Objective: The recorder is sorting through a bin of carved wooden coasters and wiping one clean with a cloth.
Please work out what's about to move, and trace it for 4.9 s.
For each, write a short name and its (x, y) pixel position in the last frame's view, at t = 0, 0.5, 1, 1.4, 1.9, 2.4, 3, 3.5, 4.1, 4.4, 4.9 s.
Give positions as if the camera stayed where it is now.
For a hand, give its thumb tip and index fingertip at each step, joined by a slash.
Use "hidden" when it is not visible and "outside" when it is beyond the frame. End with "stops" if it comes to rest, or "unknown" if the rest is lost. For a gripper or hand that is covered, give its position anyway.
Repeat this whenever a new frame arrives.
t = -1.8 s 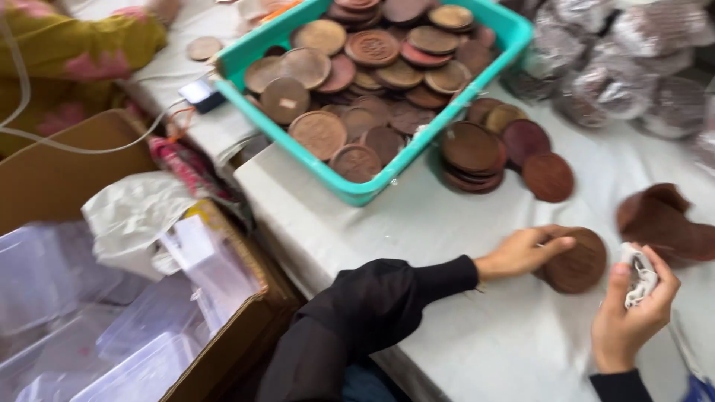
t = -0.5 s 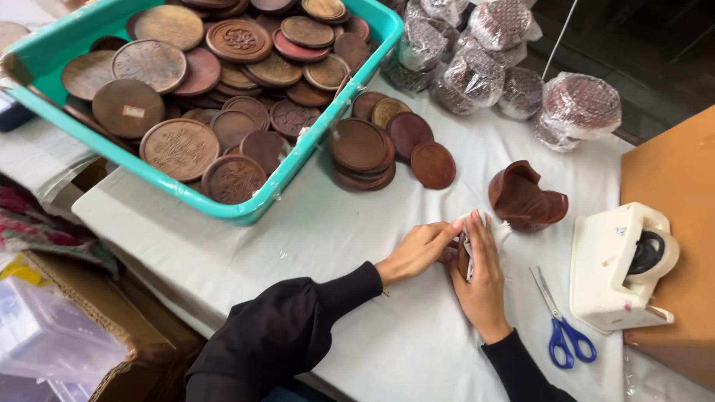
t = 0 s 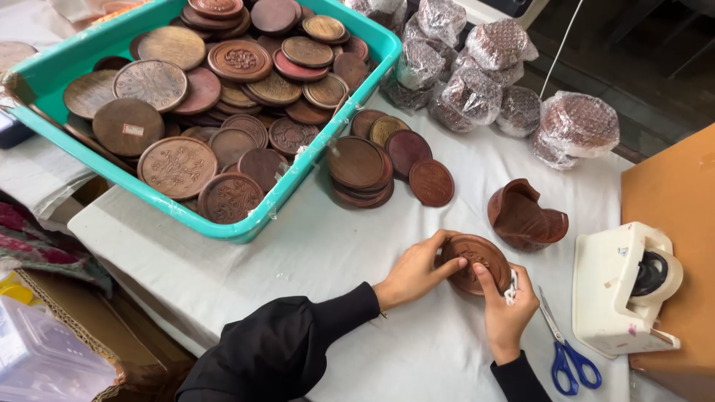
brown carved wooden coaster: (476, 264) (465, 268) (483, 266) (475, 268) (472, 267) (478, 278) (457, 280) (485, 269) (477, 278) (476, 257) (470, 262)
white wiping cloth: (512, 287) (488, 262) (493, 273) (511, 288) (497, 264) (504, 298) (489, 274) (510, 288) (484, 254) (495, 288) (491, 294)
left hand: (462, 262)/(458, 237) (460, 251)/(458, 247) (461, 254)/(463, 239) (466, 257)/(463, 239) (466, 252)/(462, 246) (469, 257)/(467, 232) (456, 245)/(458, 247) (463, 250)/(460, 231) (472, 251)/(469, 247) outside (628, 392)/(618, 374)
right hand: (479, 265)/(494, 261) (489, 262)/(504, 239) (477, 268)/(487, 249) (476, 268)/(493, 267) (464, 273)/(501, 241) (481, 273)/(499, 265) (469, 282)/(502, 257) (480, 270)/(497, 263) (464, 267)/(499, 246) (478, 263)/(487, 254) (471, 271)/(478, 261)

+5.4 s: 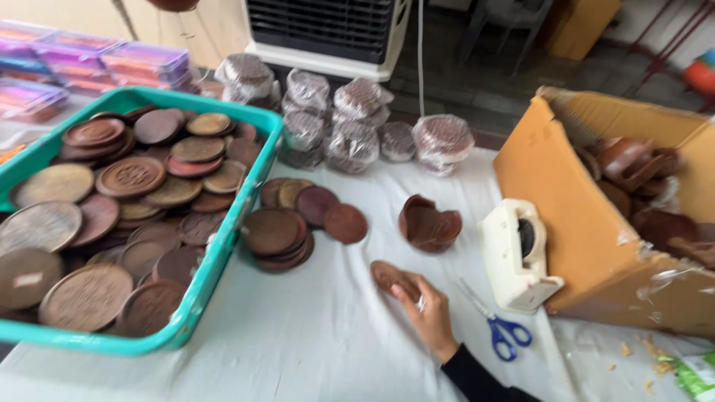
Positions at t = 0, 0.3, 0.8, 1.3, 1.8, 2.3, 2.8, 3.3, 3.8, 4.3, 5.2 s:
brown carved wooden coaster: (394, 281) (393, 278) (401, 280) (407, 270) (388, 265) (402, 273) (382, 270) (399, 271) (392, 280) (399, 268) (400, 269)
white wiping cloth: (420, 301) (422, 292) (435, 275) (419, 278) (439, 267) (418, 283) (436, 271) (423, 286) (428, 272) (415, 287) (416, 292)
left hand: (451, 282)/(442, 270) (409, 287)/(400, 274) (388, 270)/(385, 262) (378, 257)/(388, 252) (381, 256)/(377, 256) (377, 261)/(383, 253) (379, 261)/(372, 255) (386, 266)/(375, 247) (384, 265)/(372, 259) (377, 259)/(382, 262) (369, 254)/(383, 258)
right hand: (396, 287)/(401, 275) (395, 283)/(405, 270) (413, 272)/(426, 251) (403, 274)/(409, 255) (415, 266)/(431, 256) (400, 275)/(405, 255) (416, 267)/(431, 253) (398, 276)/(410, 255) (412, 267)/(431, 254) (393, 278)/(400, 251) (394, 276)/(401, 248)

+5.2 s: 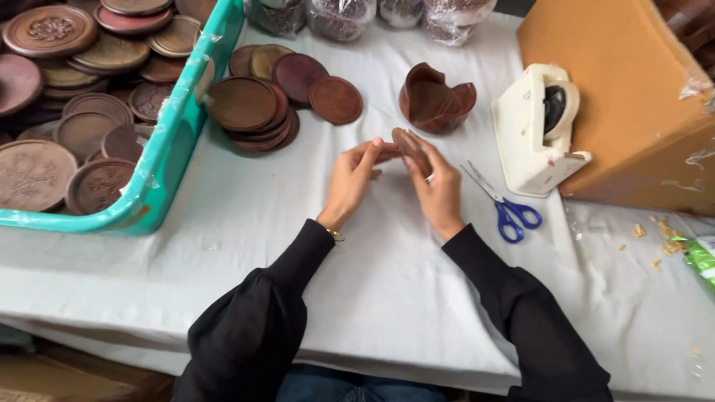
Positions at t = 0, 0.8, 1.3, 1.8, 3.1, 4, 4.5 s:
brown carved wooden coaster: (411, 152) (395, 154) (410, 154) (391, 166) (393, 160) (395, 160) (396, 88)
white wiping cloth: (429, 176) (414, 151) (443, 172) (408, 138) (425, 168) (428, 164) (403, 181)
left hand: (376, 135)/(392, 142) (382, 134)/(381, 145) (392, 144)/(381, 121) (386, 146)/(383, 143) (199, 54)/(51, 88) (398, 164)/(382, 133) (401, 89)/(389, 77)
right hand: (404, 160)/(413, 127) (409, 166)/(440, 120) (414, 154)/(432, 149) (393, 171)/(415, 125) (394, 155)/(412, 148) (400, 162)/(412, 155) (394, 167)/(392, 187)

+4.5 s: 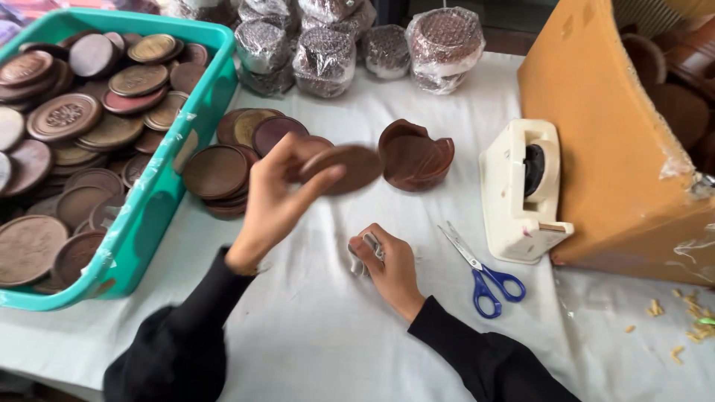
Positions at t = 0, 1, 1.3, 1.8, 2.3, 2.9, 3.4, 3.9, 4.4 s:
brown carved wooden coaster: (342, 170) (411, 164) stops
reddish-brown wooden coaster: (315, 150) (332, 170) (371, 178) (365, 222) (363, 231) (368, 243) (361, 245) (355, 243) (347, 238)
white wiping cloth: (366, 251) (371, 263) (392, 234) (394, 239) (391, 249) (401, 258) (392, 258) (389, 253) (351, 229)
left hand: (341, 175)/(329, 163) (349, 181)/(331, 128) (388, 209)/(367, 134) (339, 208)/(339, 154) (25, 88)/(47, 51) (91, 115)/(100, 104) (41, 97)/(25, 125) (339, 215)/(334, 192) (335, 215)/(344, 194)
right hand: (352, 240)/(359, 254) (352, 250)/(363, 261) (414, 202)/(392, 207) (376, 211)/(381, 195) (370, 216)/(374, 206) (378, 224)/(381, 212) (373, 234)/(375, 222) (368, 233)/(373, 220) (351, 244)/(349, 217)

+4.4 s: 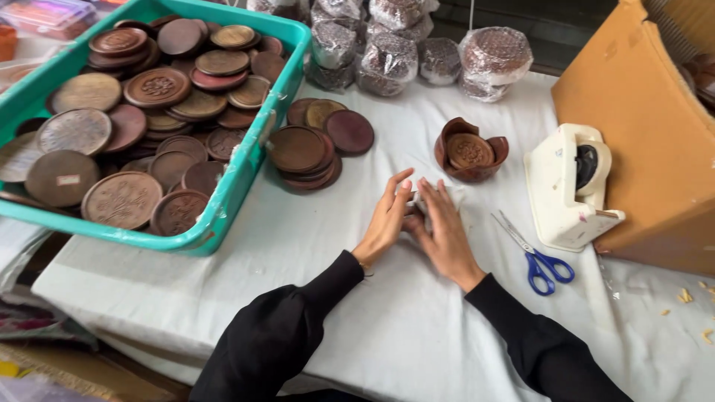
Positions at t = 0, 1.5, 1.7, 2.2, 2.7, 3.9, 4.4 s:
reddish-brown wooden coaster: (419, 210) (436, 185) (434, 203) (442, 201) (427, 201) (435, 209) (430, 205)
white wiping cloth: (425, 201) (453, 221) (490, 191) (459, 202) (481, 193) (442, 204) (479, 201)
left hand: (409, 188)/(411, 172) (419, 187)/(418, 177) (417, 190)/(419, 190) (418, 187)/(418, 175) (415, 188)/(416, 193) stops
right hand: (423, 215)/(424, 189) (440, 202)/(443, 197) (473, 188)/(489, 170) (439, 201)/(445, 180) (459, 189)/(483, 173) (433, 215)/(431, 180) (449, 198)/(459, 204)

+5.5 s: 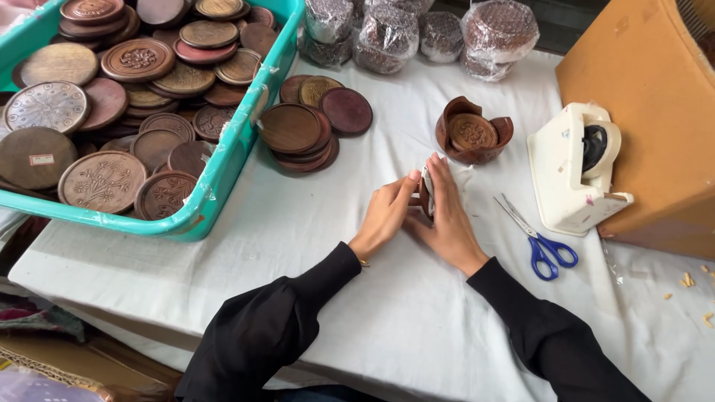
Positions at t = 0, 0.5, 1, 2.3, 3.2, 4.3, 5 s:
reddish-brown wooden coaster: (425, 195) (434, 190) (443, 187) (442, 196) (436, 192) (474, 134) (474, 134)
white wiping cloth: (430, 186) (472, 201) (450, 190) (466, 196) (461, 200) (435, 209) (444, 203)
left hand: (412, 173)/(422, 181) (419, 175)/(422, 170) (418, 176)/(426, 175) (424, 180)/(418, 156) (418, 181)/(403, 151) (412, 87)/(398, 71) (326, 141)/(310, 123)
right hand: (417, 199)/(444, 156) (441, 187)/(452, 184) (436, 195)/(442, 162) (443, 190)/(454, 172) (438, 194)/(447, 169) (422, 205)/(420, 199) (427, 195)/(428, 191)

